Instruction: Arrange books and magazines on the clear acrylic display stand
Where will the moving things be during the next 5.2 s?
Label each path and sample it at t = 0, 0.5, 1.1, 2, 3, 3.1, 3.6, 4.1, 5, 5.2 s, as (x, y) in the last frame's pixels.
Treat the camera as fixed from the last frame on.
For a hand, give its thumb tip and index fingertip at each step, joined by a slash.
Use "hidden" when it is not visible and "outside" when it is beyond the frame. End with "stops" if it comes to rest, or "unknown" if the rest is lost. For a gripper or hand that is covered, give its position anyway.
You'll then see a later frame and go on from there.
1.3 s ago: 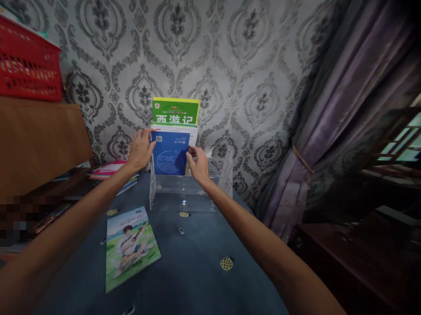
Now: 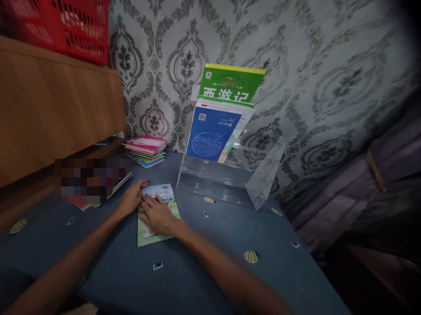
book with boy playing guitar on cover: (157, 214) (155, 214) (161, 219) (173, 220) (174, 223) (175, 224) (174, 222) (174, 226) (173, 224) (186, 207)
left hand: (142, 190)/(149, 182) (143, 191)/(149, 187) (153, 187)/(150, 187) (165, 181)/(161, 177) unknown
right hand: (139, 214)/(140, 200) (162, 223)/(164, 206) (169, 220)/(180, 197) (186, 202)/(181, 206) (182, 208)/(178, 212) (182, 208)/(179, 213) (182, 208)/(178, 212) (183, 220)/(174, 213) (189, 217)/(178, 207) (203, 203)/(194, 193)

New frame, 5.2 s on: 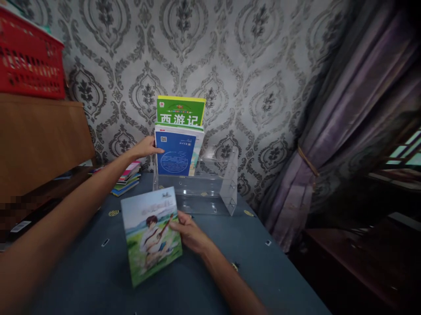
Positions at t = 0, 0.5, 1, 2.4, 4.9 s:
book with boy playing guitar on cover: (153, 234) (188, 158) (188, 136) (155, 253) (155, 253)
blue book with QR code: (175, 154) (162, 150) (168, 159) (174, 154) (221, 155)
white illustrated Journey to the West book: (197, 150) (164, 128) (160, 128) (198, 151) (178, 150)
left hand: (165, 152)/(168, 146) (164, 148)/(163, 145) (163, 148)/(166, 145) (142, 173)/(142, 172) (166, 147)/(166, 144)
right hand: (170, 225)/(163, 216) (203, 161)/(203, 154) (201, 136)/(201, 139) (183, 187)/(180, 183) (233, 154)/(232, 153)

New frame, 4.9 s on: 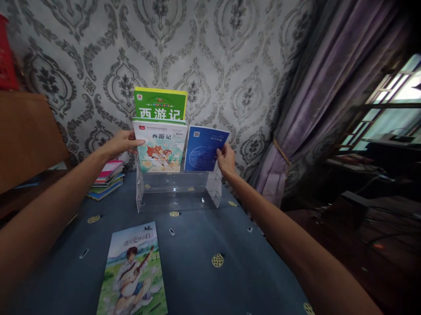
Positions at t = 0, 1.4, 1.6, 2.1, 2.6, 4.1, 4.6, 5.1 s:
blue book with QR code: (205, 150) (207, 139) (202, 135) (186, 145) (212, 122) (171, 124) (162, 121) (164, 125)
left hand: (146, 144)/(147, 140) (148, 145)/(148, 141) (149, 145)/(148, 141) (148, 144)/(147, 141) (145, 142)/(136, 131) (145, 146)/(145, 138) (144, 146)/(145, 139) (146, 146)/(146, 143)
right hand: (215, 148)/(215, 148) (219, 141)/(220, 142) (215, 137)/(215, 138) (184, 144)/(187, 146) (224, 130)/(224, 132) (180, 144)/(178, 144) (179, 141)/(177, 140) (174, 149)/(173, 148)

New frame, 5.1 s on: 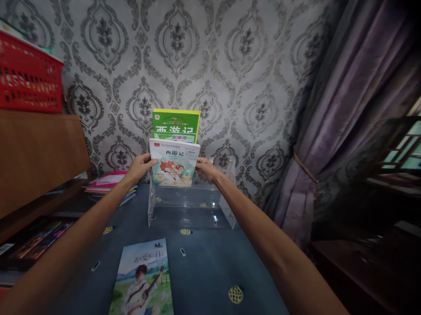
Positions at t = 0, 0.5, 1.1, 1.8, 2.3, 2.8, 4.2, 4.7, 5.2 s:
book with boy playing guitar on cover: (142, 280) (142, 280) (142, 280) (142, 280) (142, 280) (142, 280) (108, 292) (114, 291) (109, 293)
left hand: (161, 161)/(161, 158) (160, 161)/(161, 156) (156, 160)/(152, 152) (158, 159)/(156, 152) (158, 161)/(157, 152) (155, 164)/(152, 155) (109, 270)/(118, 251) (105, 255)/(115, 238) (103, 256)/(116, 239)
right hand: (187, 164)/(186, 163) (188, 163)/(186, 164) (196, 160)/(193, 159) (191, 161)/(190, 163) (189, 166)/(190, 171) (189, 171)/(190, 168) (110, 309)/(105, 290) (117, 259)/(123, 241) (112, 311)/(132, 267)

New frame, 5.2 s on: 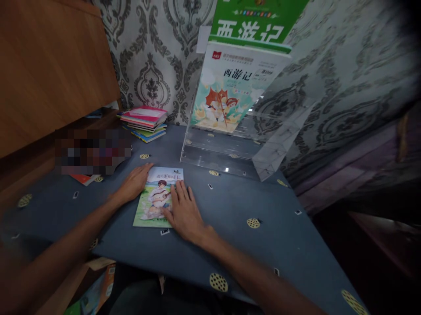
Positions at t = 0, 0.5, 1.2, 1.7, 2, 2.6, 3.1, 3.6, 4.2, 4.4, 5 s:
book with boy playing guitar on cover: (159, 197) (161, 196) (158, 197) (163, 198) (173, 207) (181, 185) (182, 175) (208, 134) (233, 96) (227, 105) (222, 102)
left hand: (147, 175)/(154, 165) (157, 192)/(162, 181) (148, 193)/(146, 181) (157, 194)/(159, 179) (166, 201)/(166, 182) (177, 172)/(171, 157) (177, 160)/(172, 151) (200, 127)/(196, 120) (215, 91)/(219, 85) (211, 99)/(213, 96) (203, 96)/(204, 93)
right hand: (159, 207)/(170, 186) (154, 220)/(163, 195) (158, 218)/(164, 195) (176, 193)/(181, 178) (195, 177)/(189, 172) (196, 182)/(189, 175) (192, 189)/(184, 179) (216, 151)/(210, 146) (239, 117)/(235, 117) (232, 124)/(230, 125) (226, 120)/(225, 124)

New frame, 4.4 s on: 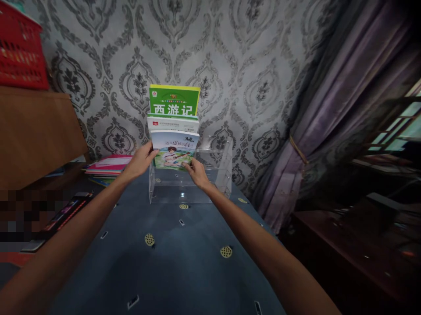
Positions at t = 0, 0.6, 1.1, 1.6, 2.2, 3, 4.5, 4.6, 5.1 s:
book with boy playing guitar on cover: (174, 151) (170, 149) (169, 151) (174, 156) (169, 162) (170, 161) (168, 168) stops
left hand: (159, 150)/(162, 146) (154, 148)/(156, 145) (154, 149)/(156, 148) (155, 157)/(155, 160) (154, 163)/(152, 159) (155, 161)/(157, 140) (133, 181)/(138, 167) (115, 193)/(117, 182) (80, 217)/(67, 209)
right hand: (183, 163)/(183, 163) (178, 161)/(180, 163) (178, 162)/(180, 165) (181, 165)/(183, 162) (180, 167)/(181, 162) (184, 169)/(182, 163) (186, 175)/(183, 163) (186, 177)/(183, 164) (166, 200)/(158, 191)

